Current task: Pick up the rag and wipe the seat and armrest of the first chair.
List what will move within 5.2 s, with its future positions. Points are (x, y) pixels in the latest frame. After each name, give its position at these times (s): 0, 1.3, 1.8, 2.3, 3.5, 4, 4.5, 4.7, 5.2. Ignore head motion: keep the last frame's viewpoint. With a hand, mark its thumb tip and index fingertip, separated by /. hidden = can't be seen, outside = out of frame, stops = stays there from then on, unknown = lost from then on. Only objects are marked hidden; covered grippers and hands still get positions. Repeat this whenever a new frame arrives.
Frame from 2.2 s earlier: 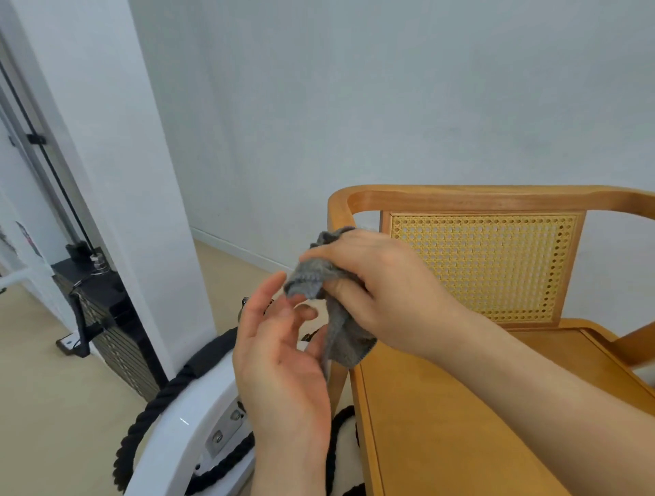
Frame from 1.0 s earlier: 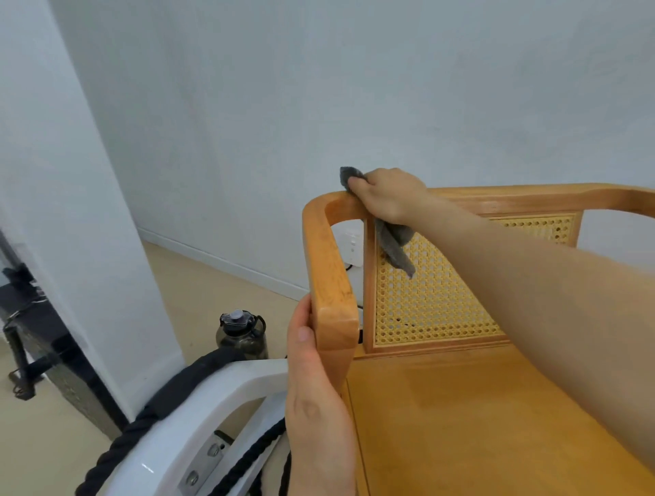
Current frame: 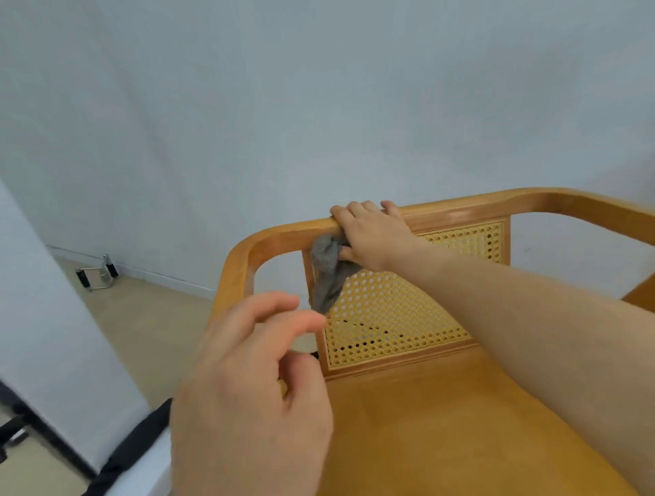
gray cleaning rag: (330, 266) (351, 303) (362, 224) (461, 204) (491, 218) (553, 208) (632, 247) outside (639, 248)
left hand: (293, 328)/(349, 311) (312, 242)/(303, 219) (357, 281)/(351, 262) (370, 279)/(344, 236) (445, 187)/(431, 209) (457, 186)/(445, 209) (558, 181)/(532, 197) (593, 183)/(586, 200) (591, 190)/(577, 204)
right hand: (336, 246)/(338, 210) (327, 242)/(315, 212) (342, 260)/(343, 220) (431, 219)/(412, 204) (485, 184)/(495, 203) (548, 182)/(559, 202) (624, 228)/outside (645, 237)/outside (633, 248)/outside

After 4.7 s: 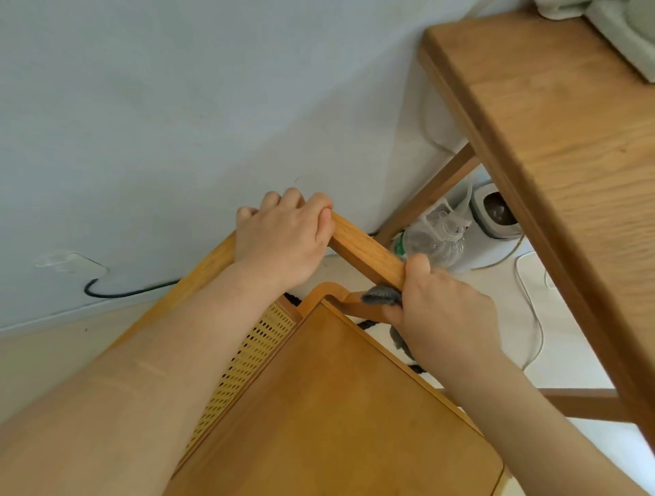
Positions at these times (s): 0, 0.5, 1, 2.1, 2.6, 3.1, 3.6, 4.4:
gray cleaning rag: (387, 303) (375, 286) (425, 308) (307, 285) (304, 293) (246, 292) (270, 289) (238, 312)
left hand: (325, 204)/(326, 202) (325, 209)/(319, 209) (297, 220)/(294, 196) (273, 227)/(270, 197) (273, 227)/(269, 195) (262, 214)/(273, 205) (219, 273)/(234, 227) (220, 271)/(233, 226)
right hand: (377, 288)/(415, 279) (370, 288)/(395, 264) (472, 299)/(453, 287) (319, 302)/(318, 294) (309, 303)/(306, 288) (245, 275)/(246, 282) (265, 294)/(273, 277) (205, 302)/(216, 290)

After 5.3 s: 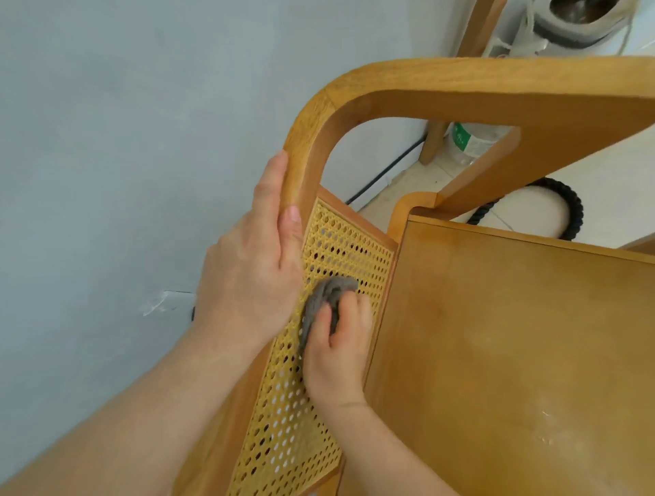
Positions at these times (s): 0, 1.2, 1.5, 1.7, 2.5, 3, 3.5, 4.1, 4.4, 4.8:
gray cleaning rag: (325, 302) (392, 245) (323, 219) (394, 268) (345, 267) (341, 320) (319, 336) (373, 481) (285, 412) (361, 360)
left hand: (297, 204)/(284, 144) (290, 207)/(280, 151) (281, 204)/(272, 153) (283, 204)/(272, 152) (281, 199)/(274, 151) (260, 363)/(230, 292) (232, 413)/(217, 337) (230, 405)/(210, 336) (234, 409)/(209, 336) (232, 404)/(211, 336)
right hand: (323, 298)/(321, 312) (396, 253)/(403, 241) (309, 241)/(307, 211) (387, 276)/(386, 264) (344, 306)/(360, 281) (334, 357)/(350, 322) (324, 374)/(334, 334) (348, 432)/(352, 400) (295, 387)/(300, 343) (356, 368)/(369, 342)

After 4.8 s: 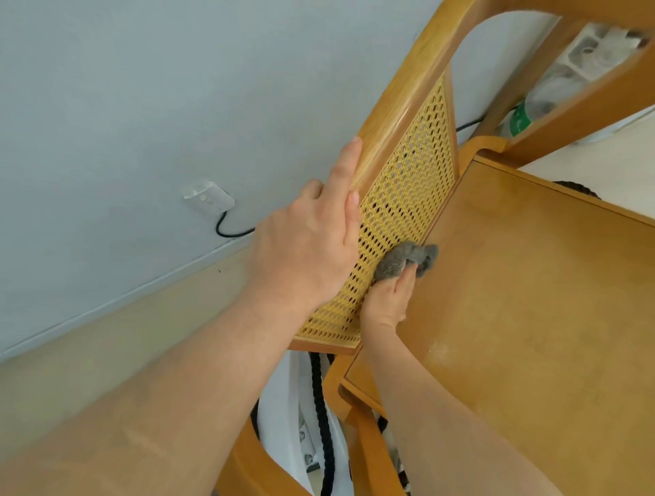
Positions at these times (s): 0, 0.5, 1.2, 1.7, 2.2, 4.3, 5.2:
gray cleaning rag: (403, 262) (393, 261) (389, 303) (343, 324) (397, 272) outside (270, 341)
left hand: (359, 189)/(358, 128) (360, 188)/(361, 124) (358, 185)/(356, 122) (351, 186)/(350, 125) (334, 176)/(344, 164) outside (275, 271)/(274, 295)
right hand: (401, 263)/(412, 251) (388, 272)/(397, 259) (365, 325)/(395, 295) (330, 358)/(331, 317) (374, 321)/(381, 335) (313, 483)/(299, 421) (293, 390)/(299, 306)

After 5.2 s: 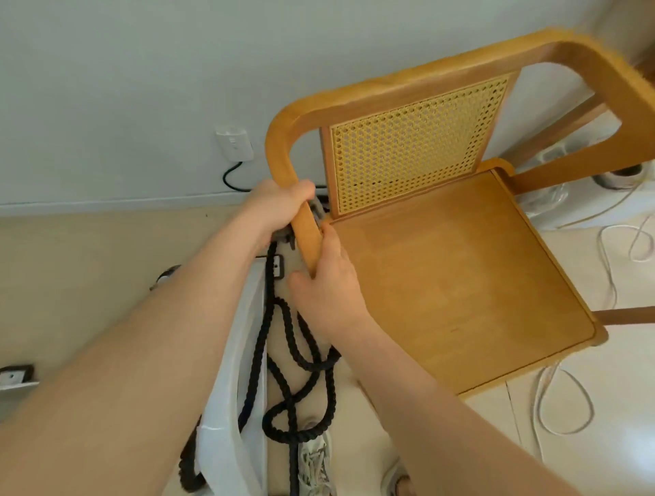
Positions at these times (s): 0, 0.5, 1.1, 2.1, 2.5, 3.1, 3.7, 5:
gray cleaning rag: (291, 233) hidden hidden (411, 96) (461, 149) (435, 170) (542, 216) (452, 298)
left hand: (314, 188)/(308, 202) (333, 207)/(321, 217) (394, 85)/(396, 53) (414, 45)/(411, 36) (455, 128)/(464, 121) (411, 212)/(416, 190) (529, 230)/(539, 213) (426, 292)/(435, 285)
right hand: (296, 269)/(318, 220) (335, 257)/(327, 234) (435, 88)/(440, 43) (493, 37)/(498, 8) (452, 144)/(452, 131) (440, 177)/(439, 160) (523, 243)/(542, 224) (482, 278)/(472, 276)

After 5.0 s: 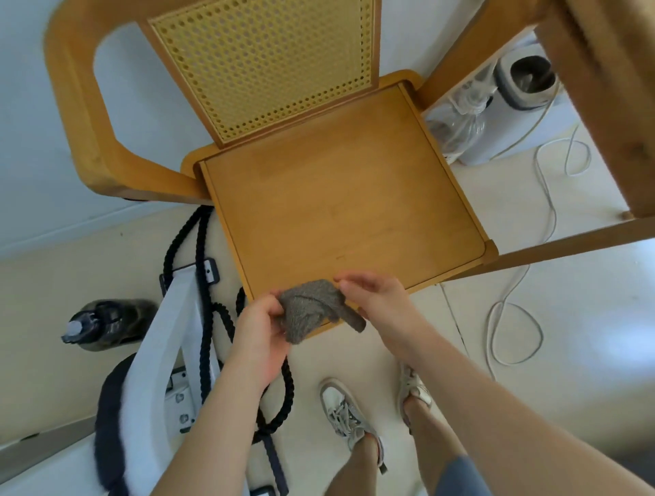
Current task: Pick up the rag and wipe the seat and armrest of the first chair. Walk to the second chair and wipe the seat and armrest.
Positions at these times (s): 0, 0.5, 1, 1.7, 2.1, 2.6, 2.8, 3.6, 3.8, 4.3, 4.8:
gray cleaning rag: (315, 307) (522, 198) outside hidden hidden hidden outside outside outside outside outside
left hand: (289, 305)/(300, 293) (505, 135)/(500, 175) outside unknown
right hand: (338, 279)/(333, 276) (549, 154)/(536, 155) outside unknown

